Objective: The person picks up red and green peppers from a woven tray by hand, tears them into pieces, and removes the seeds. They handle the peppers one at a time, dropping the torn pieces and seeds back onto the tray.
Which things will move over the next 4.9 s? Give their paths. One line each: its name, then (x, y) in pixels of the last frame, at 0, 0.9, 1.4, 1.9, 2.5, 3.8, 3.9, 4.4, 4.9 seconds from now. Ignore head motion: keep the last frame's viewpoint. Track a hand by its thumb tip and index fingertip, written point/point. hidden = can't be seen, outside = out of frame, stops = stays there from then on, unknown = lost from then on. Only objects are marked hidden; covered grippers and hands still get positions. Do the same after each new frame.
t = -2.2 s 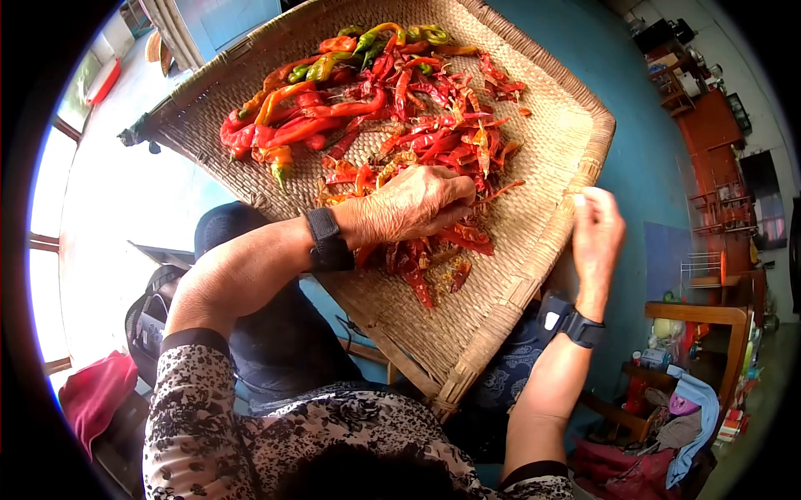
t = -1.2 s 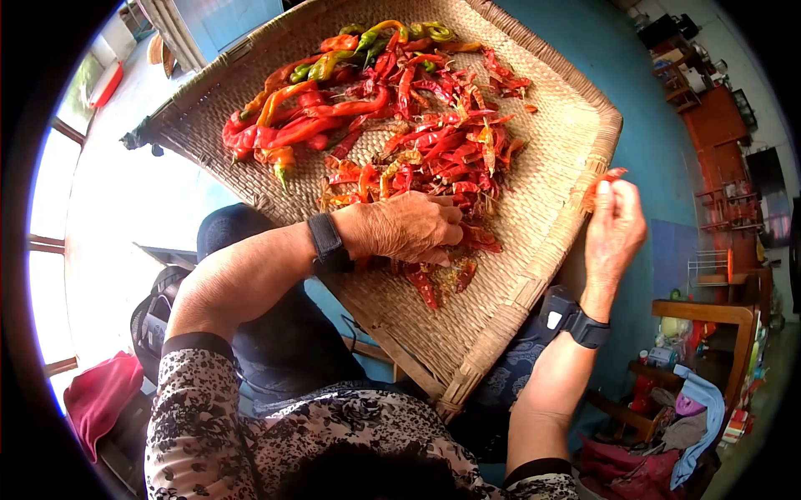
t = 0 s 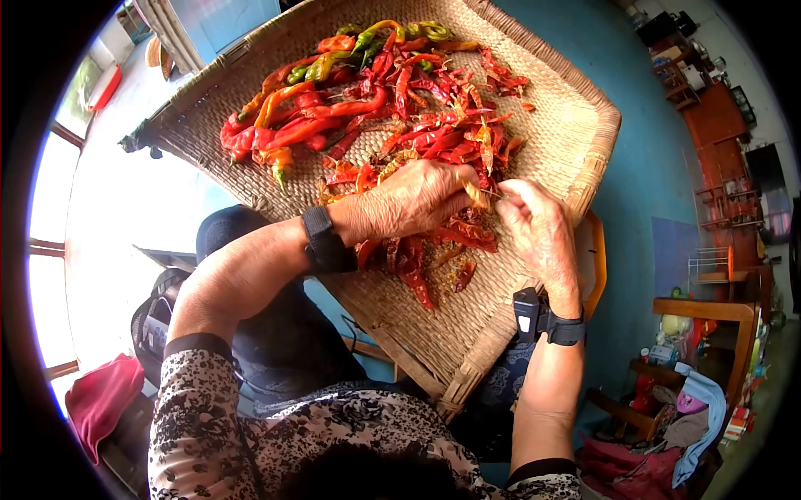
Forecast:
small dried red pepper: hidden hidden hidden (474, 213) (486, 198) hidden hidden hidden hidden
left hand: (466, 206)/(464, 197) (452, 269)/(462, 252) (425, 286)/(429, 269) (459, 216)/(454, 208) (476, 203)/(470, 201) (454, 209)/(452, 198) (458, 209)/(459, 196) (456, 273)/(475, 271) (439, 250)/(458, 242)
right hand: (504, 200)/(505, 183) (614, 215)/(624, 216) (479, 232)/(480, 215) (535, 190)/(541, 192) (494, 199)/(496, 187) (471, 218)/(480, 209) (483, 213)/(489, 208) (608, 212)/(616, 202) (472, 223)/(474, 207)

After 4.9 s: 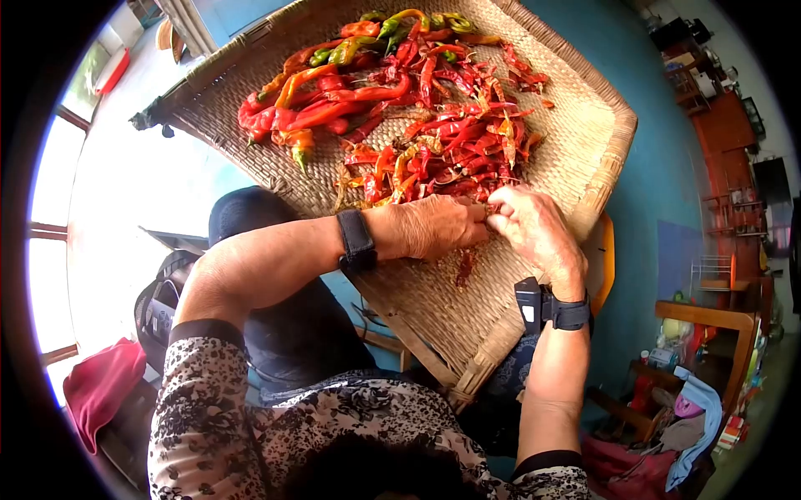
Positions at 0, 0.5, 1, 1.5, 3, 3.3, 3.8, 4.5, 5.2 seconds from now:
left hand: (459, 240)/(478, 233) (443, 216)/(455, 206) (452, 214)/(464, 208) (493, 210)/(502, 198) (492, 185)/(493, 179) (493, 181)/(493, 174) (482, 182)/(496, 180) (477, 234)/(492, 226) (465, 231)/(479, 226)
right hand: (494, 214)/(497, 199) (470, 259)/(467, 238) (496, 243)/(505, 240) (541, 210)/(558, 185) (498, 197)/(504, 178) (499, 198)/(509, 181) (642, 216)/(655, 211) (504, 170)/(489, 162) (638, 225)/(648, 215)

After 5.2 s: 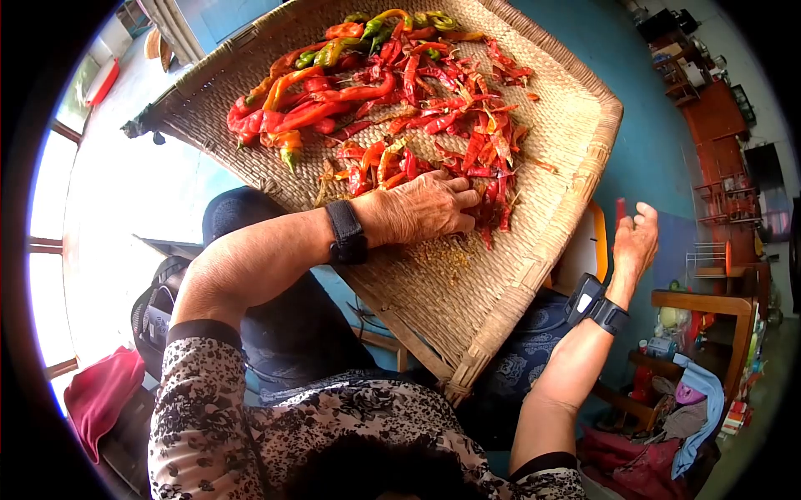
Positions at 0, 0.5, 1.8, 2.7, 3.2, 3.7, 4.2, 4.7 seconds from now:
long dried red pepper: hidden hidden hidden (501, 195) (585, 174) (613, 224) hidden hidden
left hand: (453, 224)/(468, 218) (485, 176)/(481, 172) (461, 203)/(463, 189) (493, 191)/(494, 181) (474, 211)/(491, 198) (462, 222)/(470, 213) (475, 203)/(482, 188) (495, 186)/(500, 181)
right hand: (628, 212)/(637, 201) (479, 197)/(483, 169) (476, 212)/(480, 197) (479, 194)/(483, 182) (604, 175)/(603, 168) (621, 210)/(630, 209) (611, 198)/(619, 187) (497, 202)/(497, 180)

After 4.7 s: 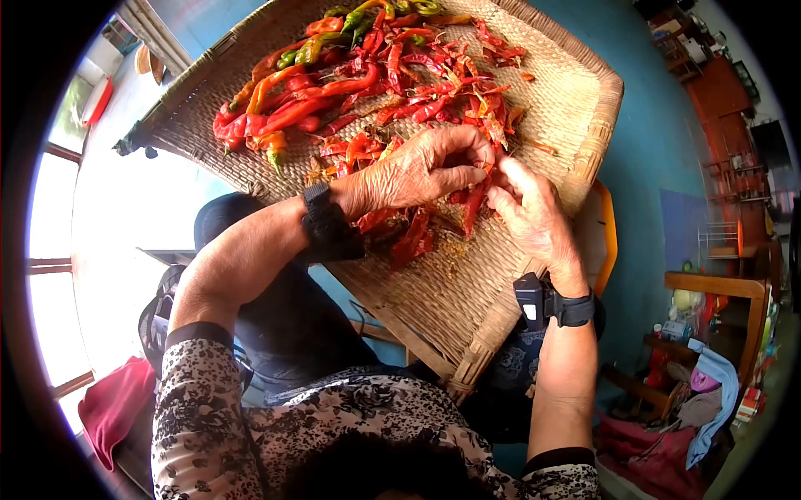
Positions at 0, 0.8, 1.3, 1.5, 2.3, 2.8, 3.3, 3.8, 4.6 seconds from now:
wrinkled dried red pepper: (491, 179) (484, 182) (482, 182) (481, 183) (479, 194) (482, 180) (484, 172) (558, 154) hidden
left hand: (484, 172)/(490, 166) (478, 175)/(485, 170) (473, 170)/(477, 167) (472, 174)/(477, 169) (469, 188)/(467, 180) (466, 173)/(470, 163) (460, 167)/(470, 154) (462, 171)/(472, 159) (465, 160)/(470, 147)
right hand: (490, 188)/(489, 165) (457, 194)/(467, 158) (456, 191)/(466, 155) (455, 192)/(465, 157) (470, 202)/(463, 177) (474, 186)/(474, 160) (484, 176)/(482, 148) (546, 146)/(554, 122) (480, 179)/(500, 134)

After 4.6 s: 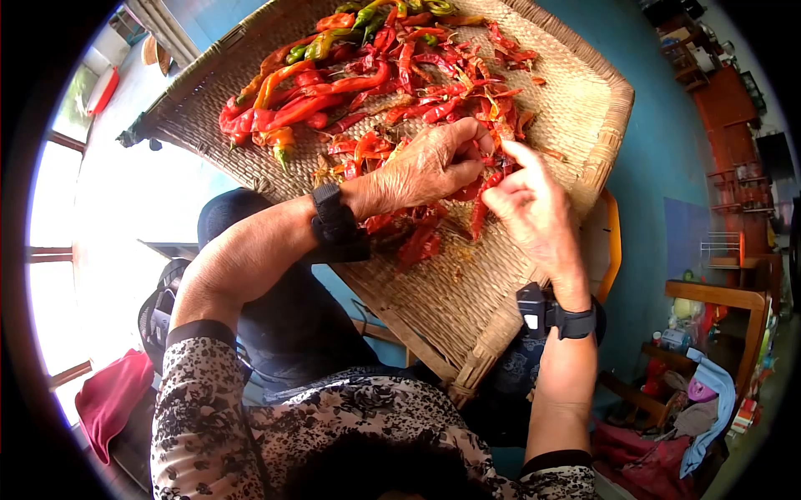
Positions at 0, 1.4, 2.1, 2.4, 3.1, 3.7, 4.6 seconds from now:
pale yellowish dried pepper: hidden hidden hidden (494, 144) (522, 133) stops
left hand: (476, 164)/(481, 151) (457, 222)/(464, 218) (422, 153)/(431, 143) (433, 159)/(440, 150) (438, 168)/(441, 159) (436, 168)/(437, 160) (435, 174)/(435, 168)
right hand: (491, 185)/(512, 139) (541, 151)/(551, 125) (466, 168)/(468, 150) (506, 159)/(505, 149) (679, 186)/(667, 182) (503, 171)/(500, 143) (638, 186)/(653, 180)

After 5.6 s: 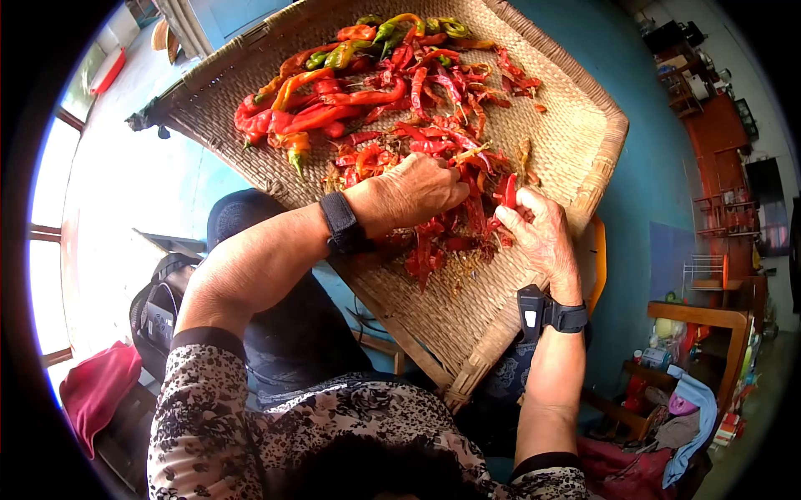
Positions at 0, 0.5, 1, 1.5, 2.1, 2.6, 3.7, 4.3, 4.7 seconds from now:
short bright red pepper: (509, 194) (530, 214) hidden hidden hidden hidden hidden hidden hidden
narrow red pepper: hidden hidden hidden (498, 185) (636, 217) hidden hidden hidden hidden
left hand: (439, 193)/(440, 188) (442, 195)/(442, 189) (441, 195)/(444, 188) (484, 190)/(489, 182) (476, 214)/(492, 201) (453, 221)/(453, 214) (448, 221)/(451, 216) (447, 242)/(455, 236) (461, 217)/(486, 197)
right hand: (499, 207)/(510, 207) (513, 204)/(521, 195) (615, 219)/(627, 214) (476, 210)/(480, 195) (621, 219)/(627, 217) (537, 155)/(545, 142) (440, 108)/(439, 90) (473, 174)/(464, 157) (531, 171)/(524, 156)

